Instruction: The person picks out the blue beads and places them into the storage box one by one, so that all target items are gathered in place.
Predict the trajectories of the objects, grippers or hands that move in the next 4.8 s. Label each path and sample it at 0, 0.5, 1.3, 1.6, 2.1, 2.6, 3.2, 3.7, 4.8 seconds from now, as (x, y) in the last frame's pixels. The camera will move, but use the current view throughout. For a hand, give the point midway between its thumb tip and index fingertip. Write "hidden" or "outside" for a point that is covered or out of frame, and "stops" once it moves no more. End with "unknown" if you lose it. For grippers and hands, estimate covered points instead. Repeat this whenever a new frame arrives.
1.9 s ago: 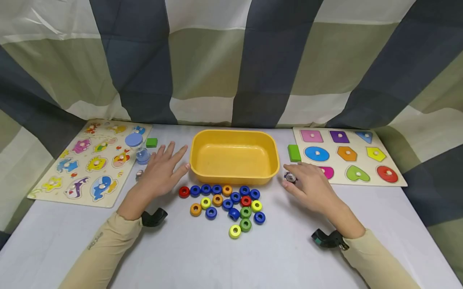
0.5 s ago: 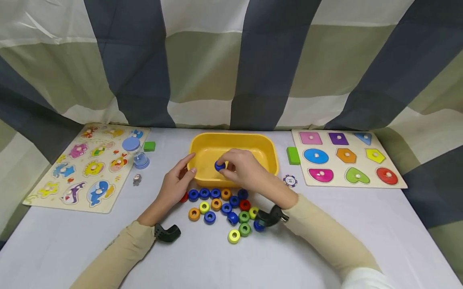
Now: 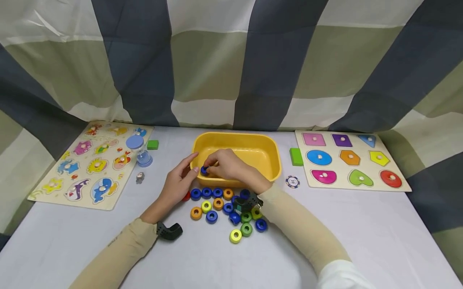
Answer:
blue bead: (261, 226) (261, 226) (262, 224) (246, 177) (215, 163) stops
blue bead: (195, 194) (195, 194) (195, 194) (195, 194) (195, 194) (195, 194) (195, 194) (197, 198) (230, 160)
right hand: (212, 167) (258, 209) (263, 223) (249, 181) (220, 163) (212, 164) (199, 195) (202, 195) (231, 160)

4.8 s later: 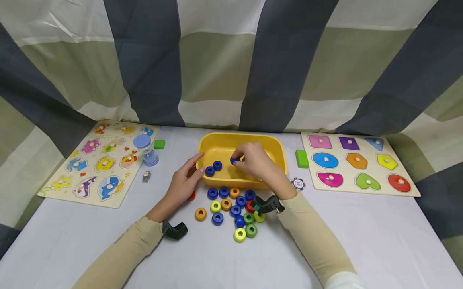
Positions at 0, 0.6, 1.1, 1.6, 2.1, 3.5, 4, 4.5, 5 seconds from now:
blue bead: (235, 161) (225, 170) stops
blue bead: (217, 218) (217, 218) (217, 218) (216, 219) (218, 219) (216, 174) stops
blue bead: (250, 194) (250, 194) (250, 194) (250, 194) (250, 194) (250, 194) (250, 194) (252, 197) (242, 162)
right hand: (236, 161) (231, 168) (227, 193) (222, 219) (222, 219) (239, 164) (255, 195) (254, 199) (243, 165)

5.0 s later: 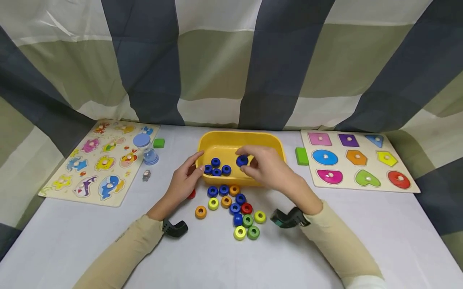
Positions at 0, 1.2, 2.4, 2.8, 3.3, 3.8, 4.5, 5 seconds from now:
blue bead: (242, 161) (228, 162) stops
blue bead: (212, 191) (212, 191) (211, 193) (210, 200) (208, 197) (237, 151) (235, 169) (234, 171)
yellow bead: (213, 204) (213, 204) (213, 204) (205, 214) stops
right hand: (242, 163) (235, 158) (219, 192) (216, 199) (214, 195) (240, 154) (240, 166) (243, 163)

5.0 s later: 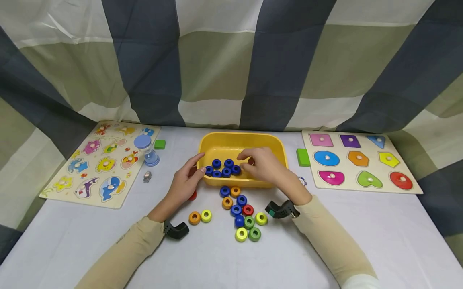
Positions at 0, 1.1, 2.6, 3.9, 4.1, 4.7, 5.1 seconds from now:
blue bead: (242, 201) (240, 201) (237, 166) stops
blue bead: (225, 192) (225, 192) (225, 192) (223, 195) (223, 195) (223, 205) (236, 157)
orange bead: (227, 203) (227, 203) (227, 203) (216, 208) (215, 209) (212, 214) (211, 214)
right hand: (244, 164) (244, 202) (242, 163) (225, 195) (226, 197) (225, 205) (238, 162)

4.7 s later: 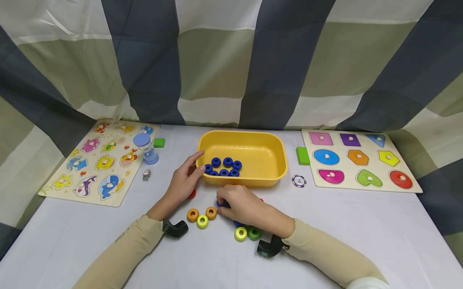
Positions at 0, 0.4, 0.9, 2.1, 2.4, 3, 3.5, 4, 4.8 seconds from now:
blue bead: (223, 204) (235, 155) (245, 165) (240, 170) stops
blue bead: (233, 210) (233, 210) (233, 210) (233, 210) (233, 212) (227, 208) (247, 155) (246, 162) (244, 163)
right hand: (224, 204) (237, 161) (248, 166) (240, 196) (239, 208) (235, 206) (250, 155) (250, 163) (244, 168)

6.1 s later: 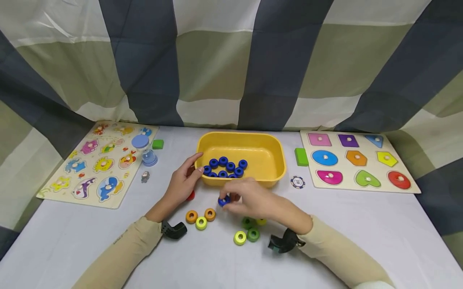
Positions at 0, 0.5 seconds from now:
blue bead: (224, 200) (252, 164)
right hand: (228, 200) (252, 166)

